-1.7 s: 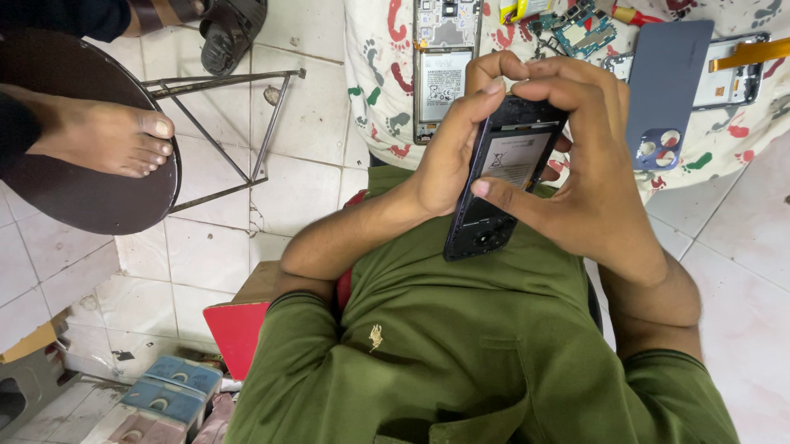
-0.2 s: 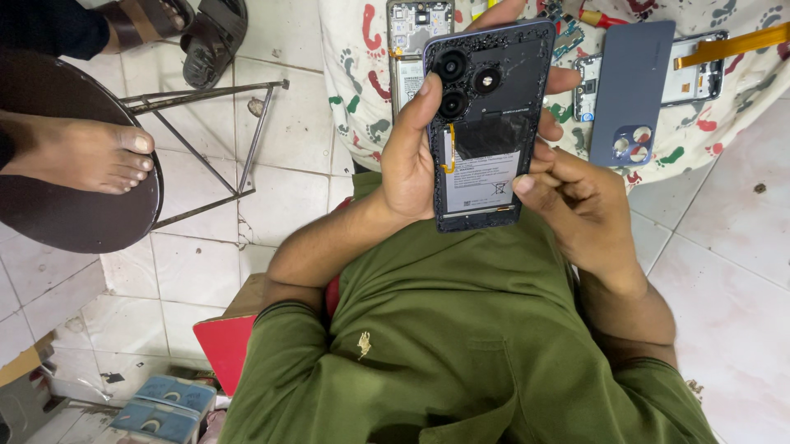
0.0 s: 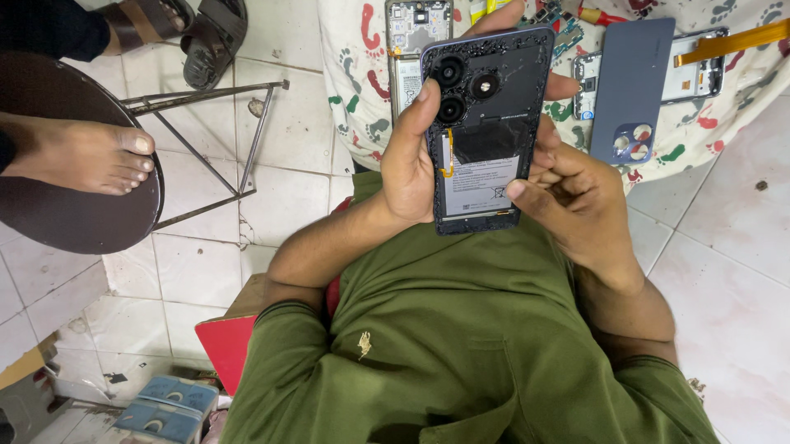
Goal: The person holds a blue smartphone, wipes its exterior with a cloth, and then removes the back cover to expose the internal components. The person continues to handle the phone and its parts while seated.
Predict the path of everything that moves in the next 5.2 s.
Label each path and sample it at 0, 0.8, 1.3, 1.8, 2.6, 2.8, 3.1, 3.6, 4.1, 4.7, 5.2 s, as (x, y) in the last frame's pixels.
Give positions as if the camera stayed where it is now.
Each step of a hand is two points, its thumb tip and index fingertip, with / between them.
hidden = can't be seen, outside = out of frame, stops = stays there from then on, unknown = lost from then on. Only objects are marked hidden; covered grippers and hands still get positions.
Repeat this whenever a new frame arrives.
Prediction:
dark smartphone with exposed battery: (483, 131) (475, 130) (477, 139) (481, 155) (481, 163) (483, 168) (475, 155) (474, 131) (467, 129) (461, 111) (469, 120)
left hand: (421, 82)/(500, 24) (404, 77)/(489, 24) (406, 82)/(490, 28) (399, 79)/(497, 30) (395, 123)/(492, 63) (401, 131)/(500, 69) (397, 96)/(491, 48) (401, 101)/(476, 43) (389, 107)/(461, 37) (381, 61)/(474, 25) (396, 62)/(473, 15)
right hand: (515, 188)/(510, 168) (515, 189)/(506, 165) (517, 192)/(511, 171) (528, 216)/(529, 217) (525, 205)/(526, 210) (519, 203)/(524, 209) (514, 195)/(513, 197) (455, 224)/(499, 156) (451, 207)/(486, 146) (455, 191)/(484, 132) (485, 160)/(526, 116)

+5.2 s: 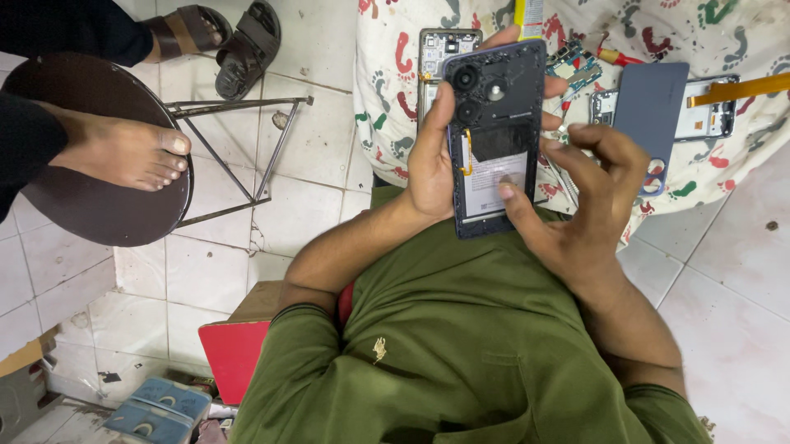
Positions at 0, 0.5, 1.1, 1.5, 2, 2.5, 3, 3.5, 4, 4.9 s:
dark smartphone with exposed battery: (496, 141) (502, 148) (503, 146) (506, 146) (510, 148) (511, 150) (517, 165) stops
left hand: (433, 84)/(506, 46) (471, 77)/(532, 63) (473, 75)/(531, 60) (479, 83)/(537, 59) (479, 75)/(546, 63) (471, 77)/(545, 59) (496, 91)/(562, 80) (519, 115)/(560, 108) (510, 110)/(556, 73) (511, 123)/(550, 73)
right hand: (508, 179)/(553, 140) (493, 171)/(526, 131) (495, 164)/(515, 144) (504, 150)/(522, 146) (529, 132)/(550, 125) (507, 164)/(533, 141) (549, 129)/(559, 115) (551, 117)/(575, 102) (534, 170)/(545, 156) (533, 173)/(547, 153)

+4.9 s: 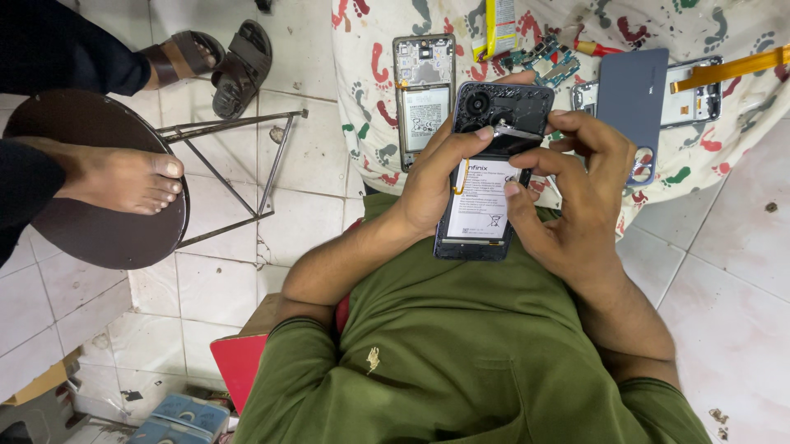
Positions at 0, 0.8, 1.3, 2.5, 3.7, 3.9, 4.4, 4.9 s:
dark smartphone with exposed battery: (489, 171) (476, 162) (478, 162) (475, 161) (479, 164) stops
left hand: (481, 136)/(519, 83) (466, 121)/(503, 66) (470, 123)/(505, 68) (469, 120)/(506, 64) (467, 120)/(512, 74) (450, 109)/(509, 74) (436, 100)/(513, 84) (436, 95)/(513, 78)
right hand: (511, 182)/(522, 162) (455, 276)/(501, 143) (458, 248)/(501, 146) (466, 254)/(492, 156) (465, 260)/(485, 154) (464, 260)/(485, 154) (462, 261)/(488, 154) (466, 255)/(487, 154)

